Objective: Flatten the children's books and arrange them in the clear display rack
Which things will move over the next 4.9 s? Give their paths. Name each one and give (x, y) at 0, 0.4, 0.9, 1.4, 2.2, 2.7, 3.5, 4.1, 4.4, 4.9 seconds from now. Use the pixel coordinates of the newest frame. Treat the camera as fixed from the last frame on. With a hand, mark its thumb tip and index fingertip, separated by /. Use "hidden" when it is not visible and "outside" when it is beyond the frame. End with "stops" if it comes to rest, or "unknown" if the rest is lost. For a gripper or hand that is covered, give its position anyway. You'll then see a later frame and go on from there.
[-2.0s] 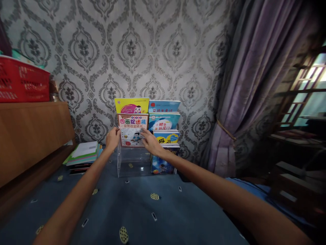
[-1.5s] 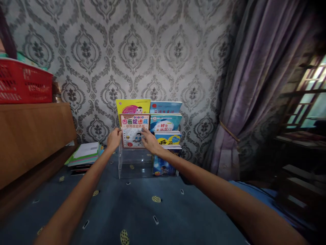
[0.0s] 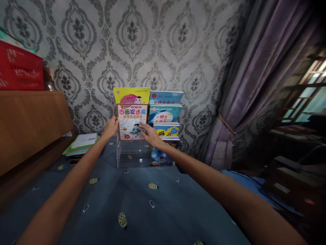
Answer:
white booklet with grey patch: (85, 140) (85, 140) (85, 140) (85, 140) (86, 139) (86, 139) (86, 142) (85, 151) (88, 179) (96, 187)
left hand: (117, 120)/(118, 122) (117, 121)/(119, 122) (117, 121)/(119, 124) (118, 122)/(119, 123) (95, 145)/(91, 141) (94, 150)/(89, 146) (85, 152)/(88, 149) (87, 165)/(91, 163) (100, 175)/(101, 172) (91, 174)/(90, 167)
right hand: (141, 132)/(136, 127) (152, 131)/(146, 125) (153, 145)/(149, 141) (156, 152)/(151, 148) (143, 177)/(138, 175) (143, 181)/(138, 181) (143, 182)/(138, 183) stops

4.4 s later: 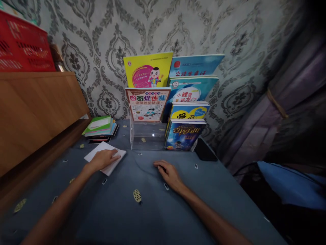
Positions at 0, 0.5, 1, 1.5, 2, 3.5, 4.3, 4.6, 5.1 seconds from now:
white booklet with grey patch: (105, 158) (113, 165) (123, 170) (144, 179) (153, 178) (160, 180) (172, 182) (170, 179) (170, 179)
left hand: (116, 155)/(116, 152) (108, 154)/(107, 147) (118, 158)/(116, 152) (128, 168)/(130, 160) (142, 178)/(144, 168) (148, 179)/(146, 168) (163, 181)/(162, 169) (162, 178)/(159, 168) (173, 179)/(176, 171)
right hand: (157, 167)/(152, 166) (158, 167)/(151, 166) (157, 169)/(149, 167) (151, 179)/(148, 177) (156, 174)/(152, 170) (168, 176)/(164, 166) (180, 163)/(174, 157) (183, 161)/(177, 157) (183, 161)/(177, 156)

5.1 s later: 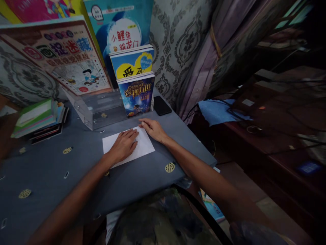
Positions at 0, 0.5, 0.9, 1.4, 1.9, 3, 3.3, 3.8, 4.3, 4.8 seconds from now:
white booklet with grey patch: (128, 145) (127, 145) (127, 145) (128, 145) (127, 146) (126, 146) (126, 145) (134, 173) (143, 183) (123, 152)
left hand: (136, 142)/(139, 133) (141, 153)/(155, 151) (146, 157)/(154, 152) (113, 143)/(119, 140) (101, 142)/(108, 135) (104, 144)/(109, 138) (104, 144)/(109, 138) (118, 185)/(121, 175) (122, 207)/(138, 198) (101, 141)/(104, 145)
right hand: (142, 123)/(137, 120) (140, 124)/(136, 120) (140, 125)/(137, 122) (141, 127)/(136, 124) (120, 145)/(110, 145) (125, 178)/(114, 168) (149, 155)/(142, 144) (145, 162)/(139, 150) (140, 166)/(134, 156) (136, 155)/(133, 148)

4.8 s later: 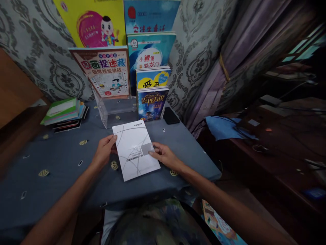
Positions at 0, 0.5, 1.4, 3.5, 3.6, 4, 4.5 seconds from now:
white booklet with grey patch: (135, 149) (137, 153) (137, 152) (127, 143) (128, 145) (131, 149) (131, 150)
left hand: (119, 135)/(118, 141) (121, 144)/(125, 140) (139, 149)/(143, 143) unknown
right hand: (147, 153)/(143, 148) (128, 148)/(123, 141) (143, 136)/(137, 130) (116, 141)/(117, 134) (122, 135)/(117, 132) (127, 141)/(120, 136) (136, 137)/(134, 131)

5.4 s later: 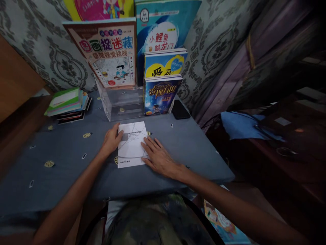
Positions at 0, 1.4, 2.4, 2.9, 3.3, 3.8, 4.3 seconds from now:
white booklet with grey patch: (133, 144) (133, 128) (134, 127) (132, 122) (131, 118) (120, 107) (115, 89)
left hand: (122, 131)/(121, 124) (121, 131)/(124, 120) (122, 132)/(126, 121) (120, 129)/(124, 119) (121, 127)/(123, 118) (110, 115)/(111, 107) (104, 97)/(105, 89)
right hand: (142, 158)/(140, 144) (145, 127)/(142, 125) (146, 126)/(145, 123) (145, 123)/(143, 122) (145, 119)/(145, 120) (134, 109)/(137, 110) (132, 92)/(132, 91)

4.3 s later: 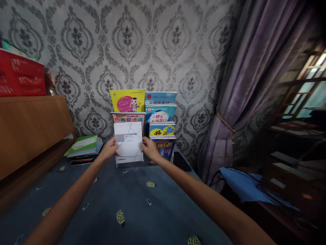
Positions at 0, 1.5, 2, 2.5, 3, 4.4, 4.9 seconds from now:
white booklet with grey patch: (128, 142) (129, 124) stops
right hand: (140, 145)/(141, 144) (143, 121)/(139, 122) (143, 121)/(140, 118) (141, 121)/(139, 122) (143, 120)/(140, 119) (142, 124)/(141, 119) (141, 125)/(140, 119)

